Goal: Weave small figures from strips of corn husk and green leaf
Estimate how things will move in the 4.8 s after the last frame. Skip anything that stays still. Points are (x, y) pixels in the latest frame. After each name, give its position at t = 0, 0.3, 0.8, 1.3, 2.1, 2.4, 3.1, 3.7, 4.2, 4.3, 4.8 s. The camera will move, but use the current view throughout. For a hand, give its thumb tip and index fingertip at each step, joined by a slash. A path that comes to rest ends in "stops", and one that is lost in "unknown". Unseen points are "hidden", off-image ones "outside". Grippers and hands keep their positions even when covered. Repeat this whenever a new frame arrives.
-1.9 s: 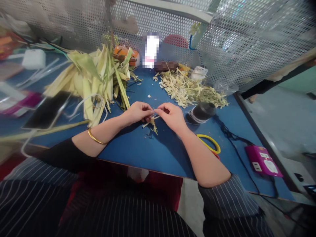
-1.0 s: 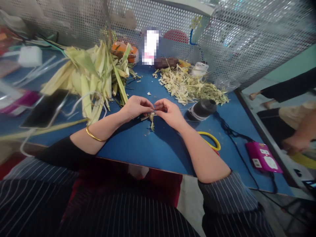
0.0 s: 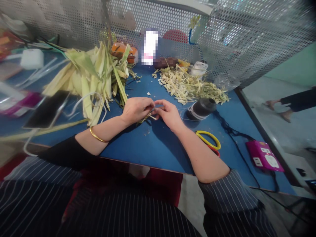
small woven corn husk figure: (149, 117) (149, 116) (149, 115) (150, 112) (150, 113) (149, 115) (153, 103) (150, 108) (144, 102) (144, 101) (142, 96)
scissors with red and yellow handles: (208, 140) (208, 140) (208, 140) (208, 140) (208, 140) (208, 140) (208, 140) (208, 140) (191, 136) (193, 136) (192, 122)
right hand: (154, 110)/(153, 106) (156, 109)/(153, 101) (156, 108)/(157, 109) (161, 110)/(161, 112) (157, 106)/(158, 109) (156, 108)/(157, 111) (161, 101)/(161, 102) (161, 100)/(161, 102) (197, 136)/(195, 130) (205, 146)/(201, 135) (189, 133)/(186, 115)

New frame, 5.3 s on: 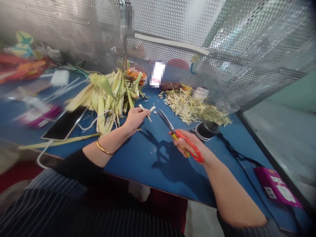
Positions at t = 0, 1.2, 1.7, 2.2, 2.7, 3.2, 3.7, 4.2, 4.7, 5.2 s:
small woven corn husk figure: (149, 113) (155, 119) (153, 119) (142, 102) (137, 98) (137, 100) (137, 101) (138, 100) (142, 104) (162, 122)
scissors with red and yellow handles: (177, 134) (173, 139) (173, 135) (175, 134) (164, 119) (171, 113) (175, 119) (168, 142) (173, 131) (189, 121)
left hand: (151, 113)/(149, 116) (159, 118)/(157, 122) (159, 117)/(156, 121) (145, 103)/(144, 104) (139, 98)/(137, 101) (141, 100)/(139, 102) (141, 101)/(140, 103) (141, 100)/(139, 102) (145, 104)/(144, 106) (163, 124)/(163, 124)
right hand: (177, 139)/(171, 136) (166, 140)/(166, 138) (169, 135)/(168, 135) (174, 132)/(168, 134) (164, 115)/(162, 120) (171, 106)/(169, 111) (173, 114)/(172, 119) (172, 141)/(166, 142) (176, 128)/(175, 131) (179, 125)/(184, 117)

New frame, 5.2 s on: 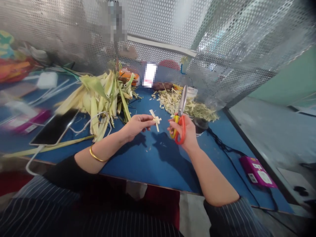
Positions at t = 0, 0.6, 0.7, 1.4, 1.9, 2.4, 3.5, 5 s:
small woven corn husk figure: (156, 120) (162, 128) (162, 127) (162, 129) (162, 130) (161, 127) (154, 119) (163, 127)
scissors with red and yellow handles: (179, 118) (172, 122) (173, 122) (171, 124) (170, 125) (170, 123) (173, 130) (172, 123)
left hand: (157, 122)/(157, 123) (160, 126)/(158, 127) (159, 125)/(157, 126) (163, 129)/(158, 133) (162, 131)/(160, 132) (162, 128)/(160, 128) (154, 120)/(154, 119) (161, 129)/(158, 127)
right hand: (171, 122)/(175, 115) (164, 127)/(168, 121) (164, 127)/(168, 120) (165, 128)/(165, 122) (164, 128)/(164, 123) (165, 127)/(166, 121) (170, 135)/(167, 131) (166, 129)/(171, 118)

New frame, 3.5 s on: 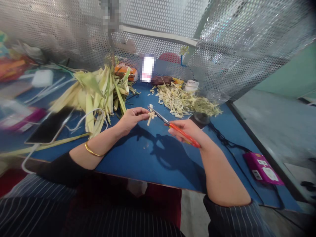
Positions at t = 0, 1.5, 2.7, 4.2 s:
small woven corn husk figure: (151, 115) (160, 123) (144, 107) (150, 111)
scissors with red and yellow handles: (171, 126) (169, 119) (165, 126) (157, 136)
left hand: (150, 116)/(150, 115) (158, 126)/(155, 123) (142, 106)/(142, 105) (150, 114)/(149, 112)
right hand: (168, 131)/(165, 127) (162, 125)/(168, 113) (161, 132)/(162, 123) (160, 137)/(161, 133)

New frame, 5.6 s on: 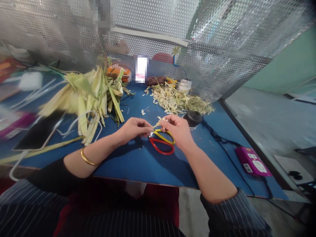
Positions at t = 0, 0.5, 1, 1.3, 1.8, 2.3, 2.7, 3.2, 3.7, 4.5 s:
small woven corn husk figure: (159, 123) (164, 118) (157, 125) (152, 115) (150, 115) (149, 116) (150, 117) (148, 121) stops
left hand: (154, 128)/(153, 131) (151, 128)/(148, 129) (154, 129)/(154, 128) (152, 124)/(152, 124) (152, 124)/(151, 125) (152, 123)/(150, 123) (152, 125)/(151, 123) (151, 121)/(150, 123) (151, 120)/(151, 122) (153, 125)/(151, 123)
right hand: (160, 121)/(162, 123) (172, 113)/(173, 117) (160, 121)/(162, 123) (163, 118)/(160, 119) (150, 128)/(151, 131) (154, 126)/(154, 131) (151, 128)/(153, 132) (149, 133)/(151, 137) (149, 132)/(151, 137) (152, 129)/(153, 131)

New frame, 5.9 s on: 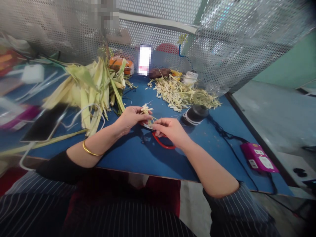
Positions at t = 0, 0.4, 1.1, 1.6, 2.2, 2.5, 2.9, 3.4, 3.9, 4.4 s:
small woven corn husk figure: (147, 115) (150, 117) (157, 124) (156, 124) (155, 127) (153, 127) (156, 125) (156, 124) (169, 106) hidden
left hand: (154, 117)/(152, 115) (155, 121)/(154, 116) (158, 127)/(158, 115) (158, 126)/(155, 129) (160, 128)/(155, 131) (159, 127)/(153, 132) (160, 125)/(160, 131) (159, 129)/(158, 130) (142, 103)/(142, 105) (137, 100)/(137, 101)
right hand: (152, 125)/(153, 127) (152, 128)/(156, 132) (156, 121)/(158, 121) (157, 120)/(160, 120) (155, 122)/(159, 123) (154, 123)/(159, 123) (158, 118)/(160, 123) (157, 122)/(158, 123) (177, 107)/(171, 112) (153, 121)/(149, 117)

